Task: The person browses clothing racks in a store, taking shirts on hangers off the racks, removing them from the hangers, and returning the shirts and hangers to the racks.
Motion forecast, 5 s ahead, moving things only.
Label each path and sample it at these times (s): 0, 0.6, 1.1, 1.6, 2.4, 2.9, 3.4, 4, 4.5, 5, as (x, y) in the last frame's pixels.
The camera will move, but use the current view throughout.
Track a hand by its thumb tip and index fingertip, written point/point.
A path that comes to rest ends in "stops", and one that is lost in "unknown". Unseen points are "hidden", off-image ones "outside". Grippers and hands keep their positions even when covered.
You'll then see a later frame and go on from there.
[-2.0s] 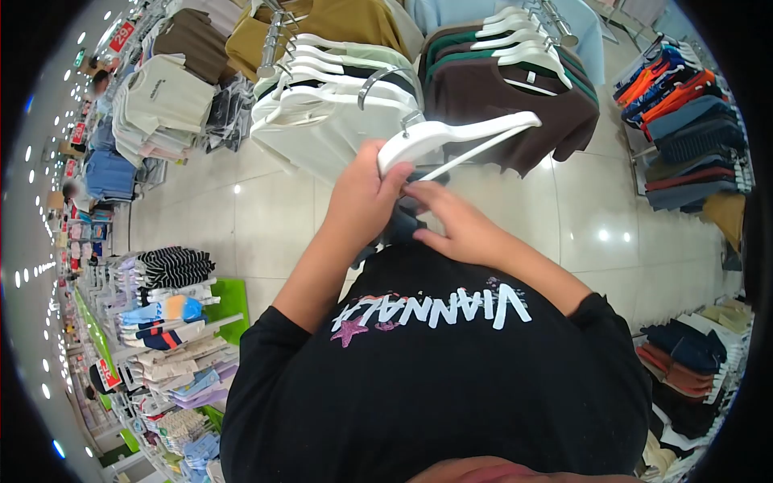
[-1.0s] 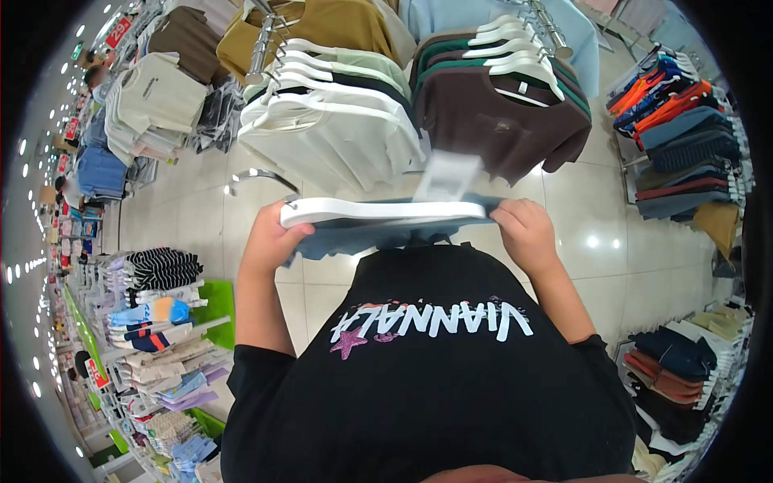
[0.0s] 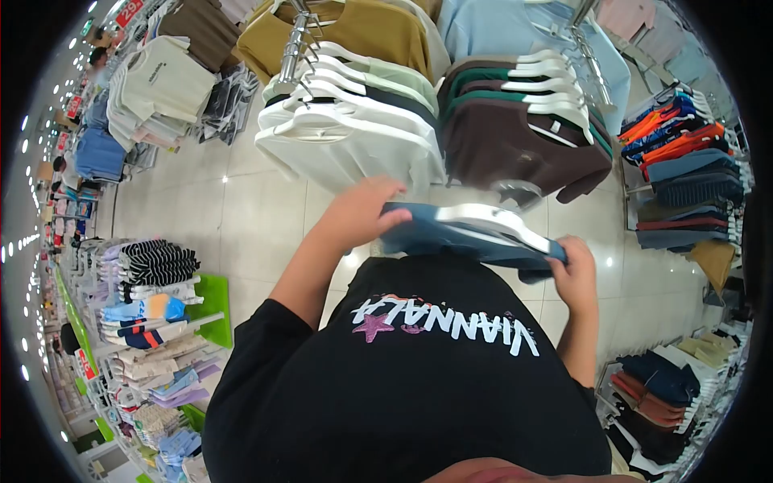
blue t-shirt: (465, 242) (530, 207) (370, 132) (348, 132) (396, 126) (396, 126) (396, 126) hidden hidden hidden
white hanger: (489, 217) (455, 122) (345, 100) (337, 105) (329, 103) (329, 103) (329, 103) hidden hidden hidden
left hand: (403, 217)/(400, 191) (351, 140)/(359, 134) (271, 118)/(266, 102) (276, 121)/(276, 105) (278, 127)/(282, 115) (282, 208)/(279, 209) (550, 272)/(545, 275) (589, 403)/(599, 390) (629, 391)/(637, 380) (601, 452)/(611, 446)
right hand: (551, 258)/(557, 250) (548, 179)/(553, 164) (394, 121)/(396, 110) (376, 126)/(375, 113) (358, 125)/(372, 98) (436, 201)/(455, 178) (555, 365)/(548, 378) (575, 416)/(559, 433) (626, 397)/(615, 411) (598, 460)/(586, 469)

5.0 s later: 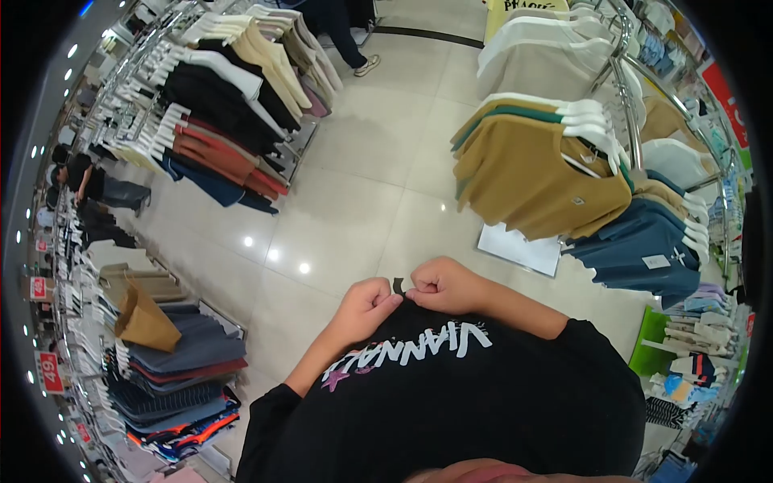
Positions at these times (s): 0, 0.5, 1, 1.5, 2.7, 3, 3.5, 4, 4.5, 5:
left hand: (397, 298)/(378, 306) (434, 172)/(413, 172) (374, 74)/(361, 73) (354, 49)/(343, 48) outside outside outside outside (586, 15)/(581, 11) (599, 11)/(598, 9)
right hand: (410, 298)/(437, 290) (440, 172)/(464, 169) (378, 71)/(397, 69) (357, 45)/(372, 44) (493, 11)/(502, 14) outside/(513, 3) outside (556, 3)/(560, 6) (610, 46)/(613, 49) (630, 64)/(631, 65)

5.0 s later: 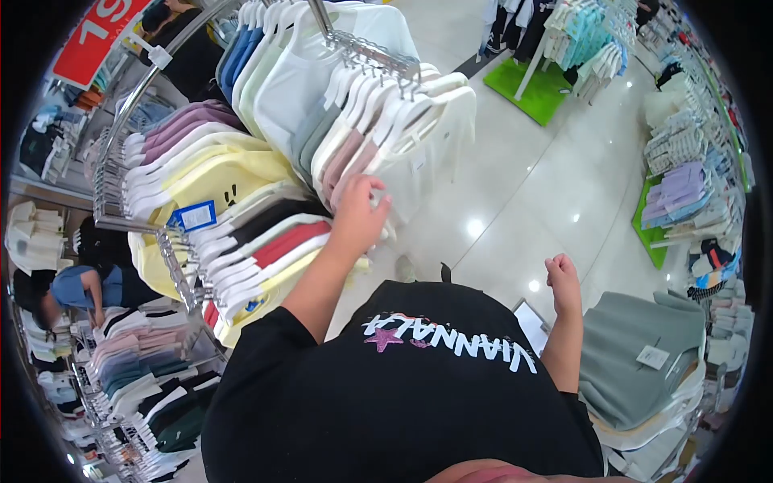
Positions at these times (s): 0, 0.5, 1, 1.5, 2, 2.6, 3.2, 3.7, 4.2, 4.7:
cream t-shirt: hidden hidden (357, 103) (382, 75) (421, 79) (492, 153) (426, 213) (405, 212) (413, 228) (418, 243)
white hanger: hidden hidden (369, 84) (366, 79) (391, 99) (505, 144) (449, 192) (391, 198) (406, 201) (398, 208)
left hand: (391, 201)/(381, 191) (343, 162)/(332, 142) (343, 121)/(335, 114) (354, 101)/(343, 96) (367, 114)/(357, 110) (375, 167)/(348, 149) (392, 229)/(344, 209) (393, 237)/(380, 244) (406, 249)/(395, 247) (403, 256)/(396, 249)
right hand: (546, 259)/(553, 267) (451, 144)/(462, 148) (397, 71)/(389, 68) (390, 74)/(386, 76) (451, 60)/(447, 61) (515, 149)/(523, 152) (462, 196)/(469, 193) (423, 190)/(422, 178) (413, 239)/(408, 225) (415, 236)/(412, 243)

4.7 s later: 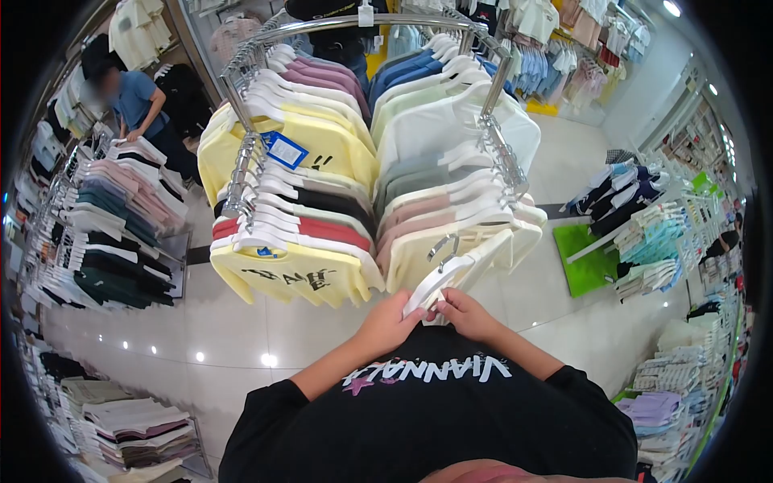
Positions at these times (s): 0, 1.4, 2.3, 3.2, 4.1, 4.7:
cream t-shirt: (435, 309) (413, 305) (492, 276) (593, 266) (592, 206) (529, 185)
white hanger: (444, 274) (414, 259) (507, 281) (599, 241) (597, 176) (528, 162)
left hand: (421, 309)/(417, 301) (397, 296)/(391, 290) (475, 294)/(471, 281) (526, 233)/(528, 220) (527, 217)/(517, 193) (526, 244)/(529, 229)
right hand: (436, 303)/(430, 307) (451, 281)/(449, 261) (533, 286)/(533, 265) (615, 257)/(616, 250) (617, 188)/(615, 181) (534, 179)/(530, 173)

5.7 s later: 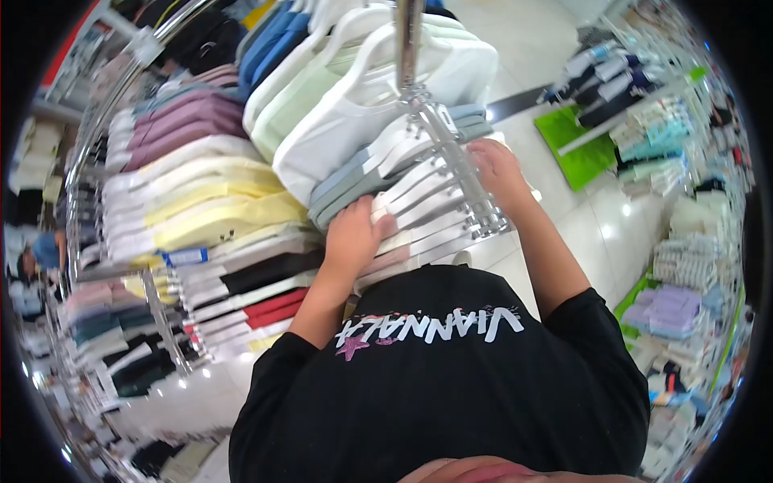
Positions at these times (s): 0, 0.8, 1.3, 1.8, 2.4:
cream t-shirt: (405, 193) (615, 225) hidden hidden hidden
white hanger: (429, 169) (593, 233) hidden hidden hidden
left hand: (388, 217)/(370, 200) (581, 330)/(587, 327) (627, 373)/(623, 374) (661, 338)/(659, 338) (661, 367)/(661, 364)
right hand: (476, 158)/(470, 150) (598, 321)/(595, 314) (619, 377)/(615, 386) (659, 344)/(657, 354) (659, 368)/(656, 375)

